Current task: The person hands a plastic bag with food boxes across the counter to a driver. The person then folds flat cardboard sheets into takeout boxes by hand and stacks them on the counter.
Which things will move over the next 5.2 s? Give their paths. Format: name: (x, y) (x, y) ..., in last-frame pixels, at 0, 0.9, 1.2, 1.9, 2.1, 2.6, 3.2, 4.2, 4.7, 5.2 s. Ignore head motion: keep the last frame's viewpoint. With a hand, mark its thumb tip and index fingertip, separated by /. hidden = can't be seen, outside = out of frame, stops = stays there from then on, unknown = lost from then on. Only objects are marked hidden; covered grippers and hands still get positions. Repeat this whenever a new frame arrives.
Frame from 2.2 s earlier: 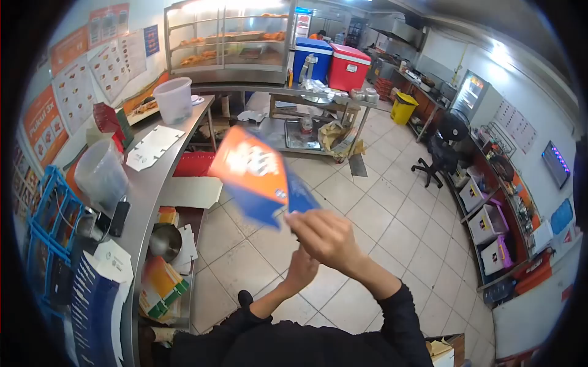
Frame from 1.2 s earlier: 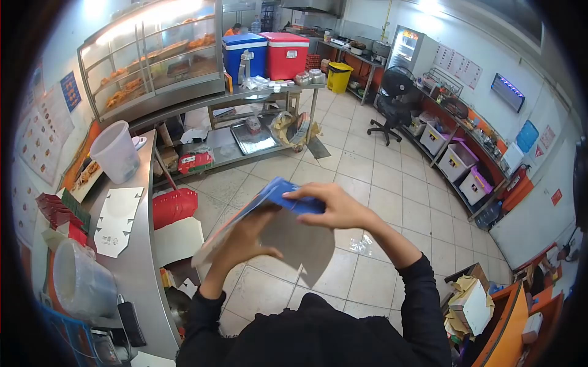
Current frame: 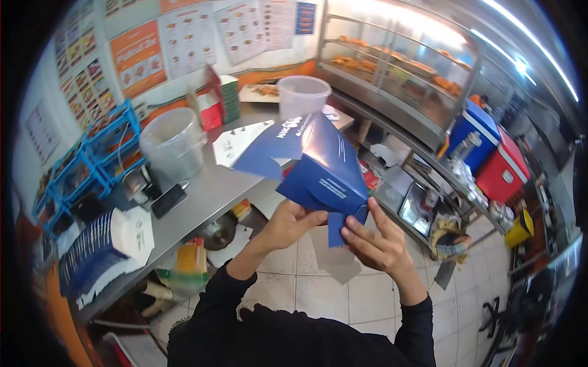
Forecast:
blue and orange takeout box: (312, 170) (125, 222) (103, 225) (140, 235) (131, 232) (121, 223) (128, 229) stops
blue and orange takeout box: (239, 142) (239, 142) (239, 142) (239, 142) (239, 142) (239, 142) (239, 142) (239, 142) (244, 144) (242, 127)
left hand: (326, 213)/(332, 193) (139, 227)/(137, 220) (119, 223)/(114, 219) (117, 246)/(106, 232) (118, 252)/(107, 235) (116, 252)/(107, 235) (116, 251)/(107, 236) (123, 251)/(106, 235) (155, 212)/(147, 201) (226, 154)/(225, 153)
right hand: (346, 241)/(346, 227) (125, 222)/(121, 225) (105, 225)/(102, 225) (130, 216)/(125, 215) (124, 211)/(121, 209) (127, 243)/(119, 233) (130, 253)/(123, 247) (191, 218)/(188, 206) (231, 168)/(234, 160) (236, 140)/(237, 139)

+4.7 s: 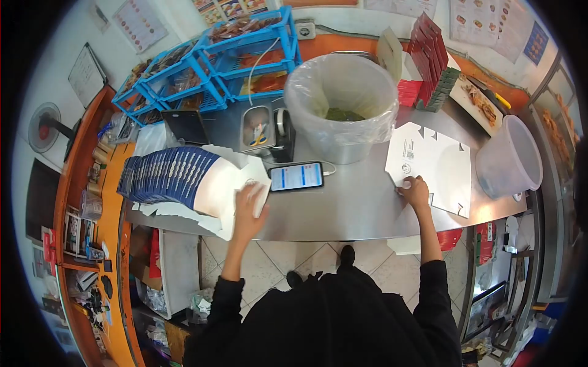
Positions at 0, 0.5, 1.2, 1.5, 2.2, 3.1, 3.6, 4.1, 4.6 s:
blue and orange takeout box: (430, 167) (448, 157) (348, 187) (271, 235) (176, 334) (101, 267) (90, 236) (78, 215) (87, 188)
left hand: (267, 207)/(262, 188) (410, 201)/(409, 189) (296, 211)/(289, 195) (222, 266)/(221, 256) (177, 329)/(179, 322) (118, 264)/(118, 259) (108, 235)/(105, 230) (95, 216)/(92, 217) (100, 193)/(99, 193)
right hand: (398, 190)/(407, 181) (432, 178)/(433, 177) (415, 192)/(414, 180) (357, 210)/(349, 195) (190, 321)/(186, 328) (122, 254)/(113, 255) (113, 236)/(106, 230) (121, 195)/(118, 190) (126, 195)/(123, 190)

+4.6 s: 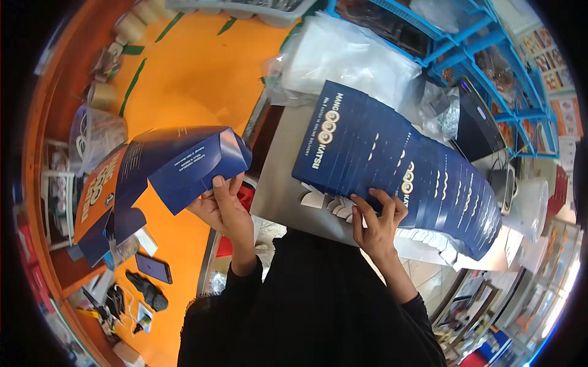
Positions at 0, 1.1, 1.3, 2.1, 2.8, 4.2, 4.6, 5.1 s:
blue and orange takeout box: (158, 182) (191, 152) (192, 150) (217, 146) (248, 153) (306, 250) (375, 284) (442, 296)
left hand: (214, 179)/(198, 174) (246, 164)/(216, 151) (248, 164)/(219, 151) (271, 164)/(252, 153) (306, 181)/(284, 158) (365, 240)/(345, 219) (407, 256)/(385, 239) (448, 264)/(434, 252)
right hand: (356, 208)/(354, 196) (379, 220)/(380, 212) (382, 221)/(383, 213) (417, 233)/(420, 224) (425, 236)/(429, 227) unknown

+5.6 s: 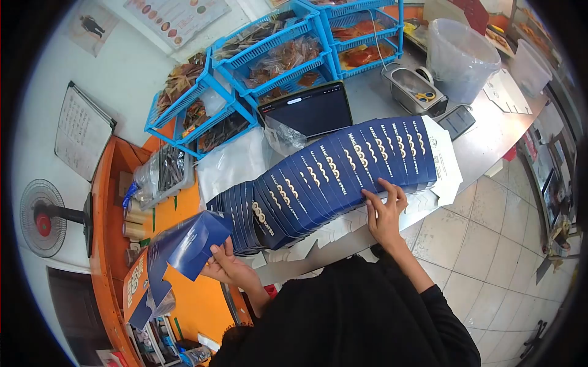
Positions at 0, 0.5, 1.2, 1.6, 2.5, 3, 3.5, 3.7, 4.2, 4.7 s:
blue and orange takeout box: (175, 257) (178, 261) (211, 276) (236, 301) (269, 326) (337, 352) outside (484, 331) (537, 156) (555, 129)
left hand: (211, 249)/(203, 247) (217, 251)/(208, 251) (257, 261)/(242, 260) (287, 274)/(270, 278) (323, 288)/(289, 296) (425, 288)/(407, 281) (487, 313)/(468, 303) (514, 290)/(497, 275) (529, 209)/(535, 169) (566, 163)/(560, 157)
right hand: (371, 202)/(366, 193) (386, 197)/(382, 187) (406, 194)/(402, 184) (417, 188)/(414, 177) (433, 184)/(435, 169) (438, 344)/(430, 364) (490, 328)/(494, 331) (511, 296)/(518, 295) (556, 128)/(547, 115) (550, 170)/(557, 170)

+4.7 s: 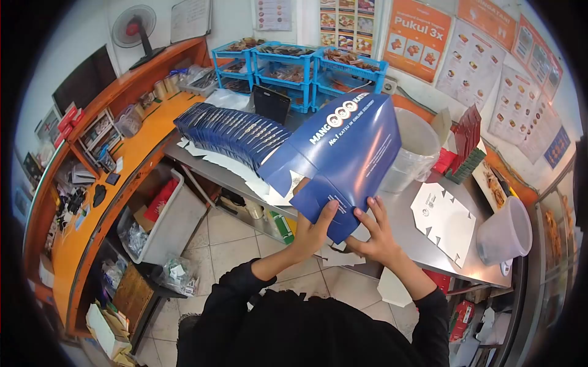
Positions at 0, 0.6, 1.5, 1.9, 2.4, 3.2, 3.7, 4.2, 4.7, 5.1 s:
blue and orange takeout box: (342, 158) (180, 139) (168, 179) (171, 150) (278, 194) (281, 140) (277, 134) (281, 146) (283, 145) (272, 133)
left hand: (334, 202)/(328, 188) (277, 177)/(282, 157) (291, 198)/(287, 177) (290, 180)/(285, 166) (243, 192)/(253, 176) (263, 168)/(271, 148) (262, 170)/(270, 148) (263, 170)/(269, 148) (263, 170)/(270, 148) (232, 136)/(233, 125)
right hand: (347, 237)/(347, 234) (310, 216)/(305, 199) (290, 194)/(283, 185) (278, 181)/(278, 170) (324, 180)/(322, 172) (309, 158)/(318, 152) (272, 178)/(273, 165) (271, 185)/(270, 180) (267, 182)/(266, 174) (306, 147)/(305, 151)

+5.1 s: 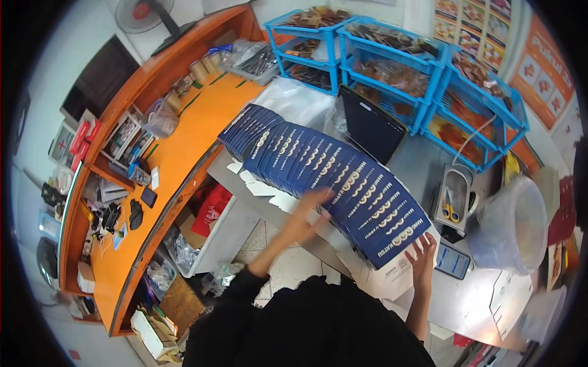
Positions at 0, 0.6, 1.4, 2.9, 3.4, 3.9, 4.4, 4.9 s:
blue and orange takeout box: (402, 250) (386, 231) (327, 192) stops
long stack of nested blue boxes: (340, 185) (319, 169) (219, 123) stops
short stack of nested blue boxes: (246, 131) (257, 133) (261, 134) (257, 140) (255, 141) (246, 153) (246, 162) (245, 162)
left hand: (325, 215)/(325, 191) (243, 154)/(238, 128) (230, 134)/(225, 119) (232, 137)/(225, 125) (228, 135)/(222, 126) (219, 150)/(212, 138) (222, 161)/(214, 147) (226, 162)/(218, 145)
right hand: (431, 244)/(423, 233) (399, 235)/(406, 226) (274, 125)/(284, 118) (261, 146)/(271, 127) (257, 145)/(275, 129) (255, 155)/(261, 139) (261, 151)/(273, 136) (258, 186)/(260, 156)

